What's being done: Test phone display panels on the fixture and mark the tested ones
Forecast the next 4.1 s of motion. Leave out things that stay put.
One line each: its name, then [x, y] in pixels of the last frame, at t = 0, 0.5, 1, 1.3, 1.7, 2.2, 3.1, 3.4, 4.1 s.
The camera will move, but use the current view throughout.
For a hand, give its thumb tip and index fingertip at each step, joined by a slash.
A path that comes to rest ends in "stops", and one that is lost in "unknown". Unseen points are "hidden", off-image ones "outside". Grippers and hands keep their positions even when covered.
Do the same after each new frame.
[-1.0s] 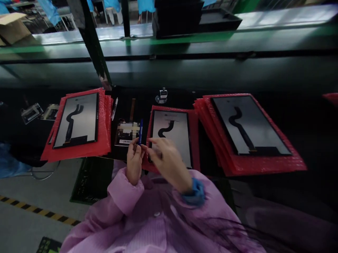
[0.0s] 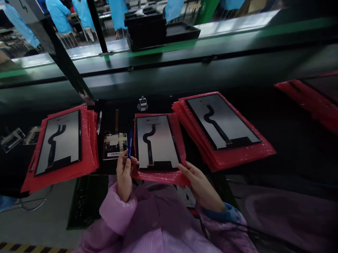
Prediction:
blue pen: [130, 144] [129, 126] [129, 130] stops
display panel with flex cable: [156, 143] [158, 139] [157, 140] [158, 138] [156, 137] [156, 134] [155, 139] [157, 141] [185, 133]
red bubble-wrap sleeve: [159, 148] [160, 144] [162, 168] stops
left hand: [130, 158]/[128, 151] [131, 136]/[132, 130] [148, 159]/[149, 150] [146, 157]/[147, 151] [145, 157]/[146, 149] [144, 158]/[144, 147] [142, 162]/[148, 152] [142, 161]/[147, 151] [176, 151]/[178, 137]
right hand: [177, 164]/[179, 167] [179, 156]/[181, 152] [173, 153]/[179, 145] [175, 153]/[181, 141] [173, 154]/[185, 138] [161, 147]/[153, 143] [159, 158]/[147, 147] [158, 159]/[149, 147] [192, 155]/[192, 142]

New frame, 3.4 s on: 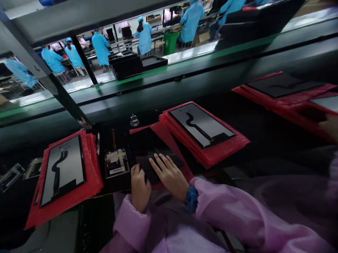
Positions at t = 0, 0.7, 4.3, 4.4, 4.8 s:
display panel with flex cable: [154, 153] [177, 140] [155, 146] stops
pale yellow sticker sheet: hidden hidden outside [205, 59] [162, 175]
left hand: [144, 174]/[148, 163] [171, 157]/[170, 145] [148, 147]/[142, 140] [146, 150]/[138, 143] [154, 180]/[154, 172]
right hand: [159, 170]/[148, 159] [187, 159]/[184, 147] [225, 16]/[207, 12] [194, 103]/[181, 99] [168, 202]/[160, 193]

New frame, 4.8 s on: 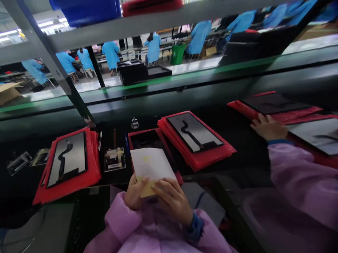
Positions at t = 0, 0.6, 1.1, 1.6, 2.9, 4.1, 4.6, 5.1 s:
pale yellow sticker sheet: [153, 171] [152, 181] [146, 176] [148, 170] [137, 171] outside hidden hidden
left hand: [146, 173]/[148, 168] [151, 190]/[148, 174] [139, 173]/[144, 173] [138, 170]/[141, 171] [121, 166]/[123, 166] [131, 169]/[131, 163] [130, 169]/[134, 165] [132, 171]/[135, 166]
right hand: [156, 193]/[150, 184] [154, 174]/[152, 164] [153, 170]/[151, 164] [153, 170]/[150, 171] [155, 132]/[155, 133] [241, 12]/outside unknown

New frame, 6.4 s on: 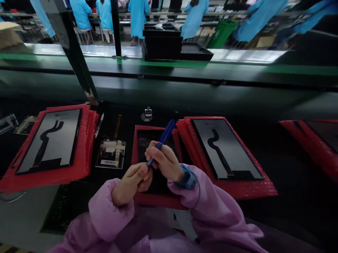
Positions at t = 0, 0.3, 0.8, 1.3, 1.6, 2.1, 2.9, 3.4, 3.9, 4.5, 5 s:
blue pen: [161, 143] [214, 118] [187, 129] [185, 127] [184, 126] [184, 126] [186, 126] stops
left hand: [148, 166]/[142, 181] [155, 185]/[151, 197] [149, 169]/[146, 176] stops
right hand: [155, 143]/[154, 156] [206, 112]/[199, 121] [172, 122]/[169, 125] [169, 125]/[174, 132] [168, 126]/[173, 132] [169, 127]/[174, 132] [170, 126]/[175, 132] stops

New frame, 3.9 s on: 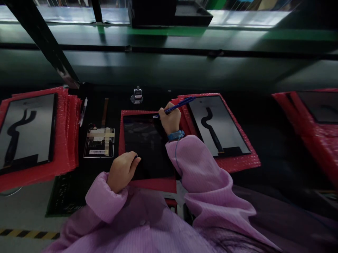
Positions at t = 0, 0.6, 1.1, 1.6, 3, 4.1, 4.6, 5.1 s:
blue pen: [177, 106] [177, 106] [177, 106] [187, 106] [159, 164] [175, 135] hidden hidden
display panel with flex cable: [147, 145] [147, 145] [147, 145] [147, 145] hidden [144, 147] [142, 160] [163, 173]
red bubble-wrap sleeve: [147, 150] [147, 150] [147, 150] [147, 150] hidden [145, 154] [144, 177] [165, 166]
small white label: [155, 117] [155, 117] [155, 117] [155, 117] [155, 117] [153, 117] [153, 124] [208, 147]
left hand: [140, 157]/[137, 162] [140, 157]/[137, 163] [140, 157]/[137, 163] [141, 159]/[140, 159] [131, 167]/[130, 174] [123, 180]/[116, 162] [126, 169]/[124, 152] [131, 193]/[127, 158]
right hand: [160, 108]/[165, 114] [161, 107]/[166, 114] [161, 108]/[166, 114] [166, 103]/[170, 110] [139, 155]/[141, 170] [164, 165]/[168, 171] [167, 179]/[176, 178] unknown

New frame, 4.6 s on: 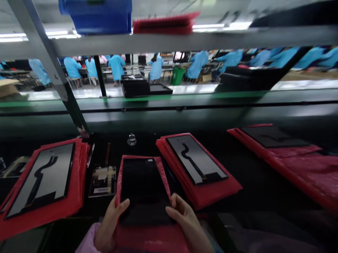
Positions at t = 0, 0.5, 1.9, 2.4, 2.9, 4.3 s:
display panel with flex cable: [144, 191] [161, 200] hidden hidden hidden hidden
red bubble-wrap sleeve: [146, 205] [160, 189] hidden hidden hidden hidden
display panel with flex cable: [195, 159] [195, 159] [195, 159] [195, 159] [195, 159] [181, 172]
red bubble-wrap sleeve: [198, 167] [198, 167] [198, 167] [198, 167] [198, 167] [182, 179]
small white label: [150, 160] [195, 176] hidden hidden hidden hidden
left hand: [130, 199]/[128, 187] [136, 219]/[131, 190] unknown

